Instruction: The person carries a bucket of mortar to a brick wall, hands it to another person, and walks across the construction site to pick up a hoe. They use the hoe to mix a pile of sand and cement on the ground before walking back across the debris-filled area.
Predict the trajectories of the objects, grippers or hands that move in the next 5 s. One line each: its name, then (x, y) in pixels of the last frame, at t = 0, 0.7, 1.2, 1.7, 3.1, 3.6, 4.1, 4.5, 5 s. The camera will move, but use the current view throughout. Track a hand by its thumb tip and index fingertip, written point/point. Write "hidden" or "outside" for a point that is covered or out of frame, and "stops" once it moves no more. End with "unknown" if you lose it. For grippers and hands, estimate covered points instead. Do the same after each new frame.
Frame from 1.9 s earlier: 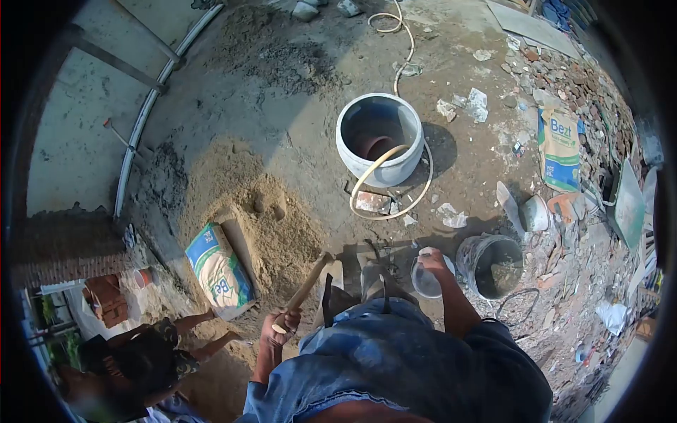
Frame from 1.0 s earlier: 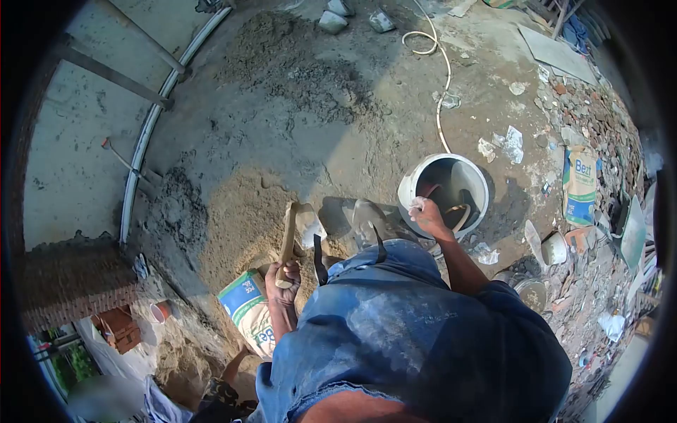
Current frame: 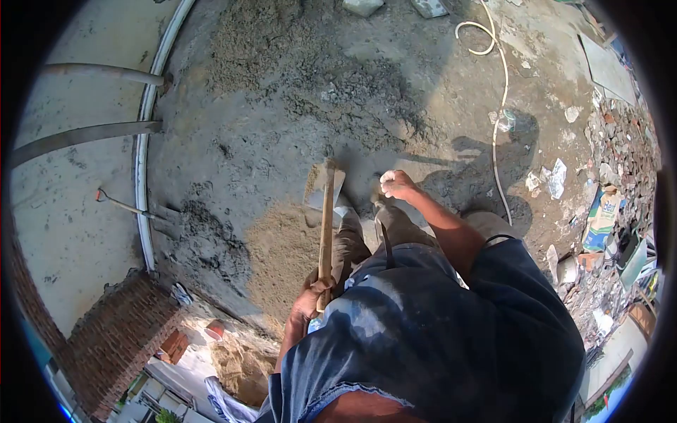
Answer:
wooden-handled hoe: (327, 222) (361, 130) (437, 155) (395, 105) (361, 75) (321, 97) (411, 128) (372, 104) (318, 92)
left hand: (328, 281)/(331, 273) (258, 199)/(282, 173) (372, 150)/(383, 146) (351, 89)/(353, 92) (301, 53)/(305, 50) (206, 60)/(209, 58) (379, 97)/(384, 96) (332, 61)/(337, 61) (215, 32)/(221, 29)
right hand: (383, 185)/(381, 180) (376, 113)/(365, 119) (453, 152)/(451, 156) (416, 114)/(414, 116) (370, 80)/(369, 81) (302, 61)/(299, 62) (430, 147)/(428, 147) (379, 117)/(378, 117) (301, 57)/(298, 59)

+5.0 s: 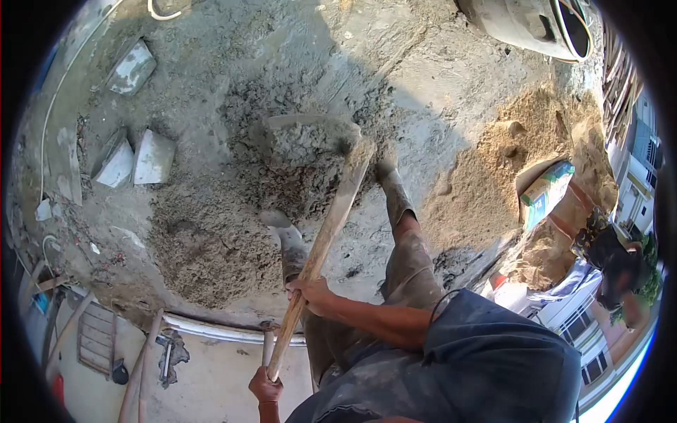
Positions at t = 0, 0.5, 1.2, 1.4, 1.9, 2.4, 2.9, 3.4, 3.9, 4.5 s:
wooden-handled hoe: (332, 224) (450, 108) (302, 254) (269, 314) (296, 314) (416, 320) (497, 273) (491, 270) (517, 267) (563, 216)
left hand: (273, 371)/(269, 368) (409, 186)/(405, 176) (261, 357)/(258, 344) (231, 389)/(225, 369) (239, 354)/(234, 347) (344, 411)/(335, 396) (526, 405)/(537, 386) (520, 382)/(526, 365) (547, 351)/(554, 329) (609, 151)/(599, 126)
right hand: (293, 273)/(297, 276) (447, 83)/(449, 88) (309, 208)/(312, 214) (278, 261)/(280, 262) (276, 314)/(277, 315) (426, 252)/(426, 256) (489, 281)/(491, 285) (483, 275)/(483, 277) (511, 283)/(510, 284) (565, 239)/(564, 241)

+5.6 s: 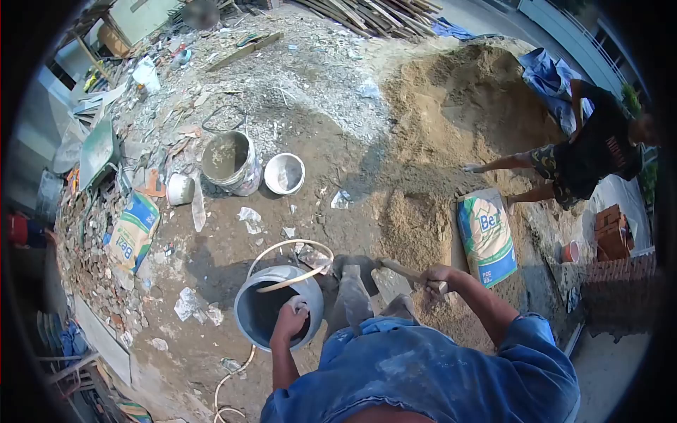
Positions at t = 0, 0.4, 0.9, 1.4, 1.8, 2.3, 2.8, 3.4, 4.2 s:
wooden-handled hoe: (407, 274) (394, 159) (364, 62) (307, 65) (306, 61) (298, 31) (280, 18) (266, 11) outside
left hand: (305, 307)/(305, 298) (351, 185)/(355, 186) (344, 76)/(355, 74) (310, 58)/(310, 59) (306, 57)/(306, 56) (299, 31)/(300, 31) (280, 18)/(282, 18) (268, 11)/(269, 10) outside
right hand: (423, 280)/(423, 283) (415, 168)/(419, 172) (385, 34)/(381, 41) (418, 43)/(418, 45) (416, 55)/(417, 57) (370, 17)/(371, 18) (342, 0)/(344, 2) outside outside

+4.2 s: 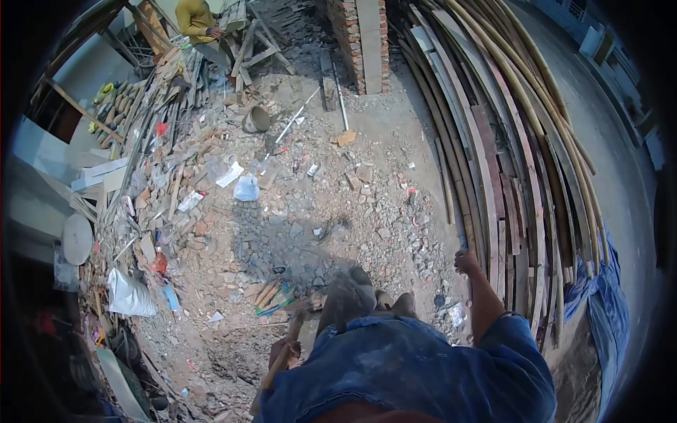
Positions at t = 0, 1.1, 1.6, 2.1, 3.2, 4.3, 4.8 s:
wooden-handled hoe: (289, 344) (253, 175) (238, 146) (249, 148) (259, 144) (253, 147) (239, 144)
left hand: (289, 336)/(292, 341) (257, 168)/(260, 169) (241, 142)/(243, 142) (248, 148)/(250, 146) (255, 146)/(259, 144) (251, 146)/(252, 143) (241, 142)/(244, 140)
right hand: (457, 257)/(456, 255) (369, 122)/(368, 122) (297, 73)/(298, 74) (272, 108)/(273, 108) (249, 117)/(249, 116) (276, 88)/(282, 85) (249, 96)/(253, 98)

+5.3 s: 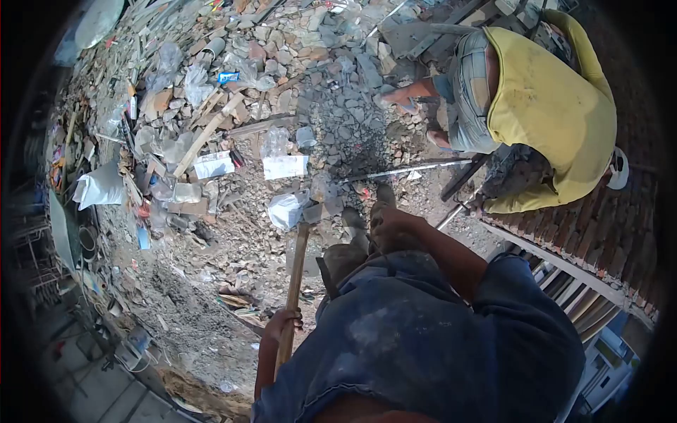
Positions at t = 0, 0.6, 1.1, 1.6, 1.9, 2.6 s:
wooden-handled hoe: (294, 291) (286, 245) (291, 137) (286, 47) (293, 11) outside
left hand: (297, 311)/(298, 311) (282, 261)/(284, 262) (282, 155)/(289, 160) (277, 56)/(280, 62) (286, 16)/(291, 21) outside
right hand: (384, 238)/(382, 226) (427, 217)/(431, 214) (400, 146)/(403, 145) (402, 14)/(403, 17) outside outside

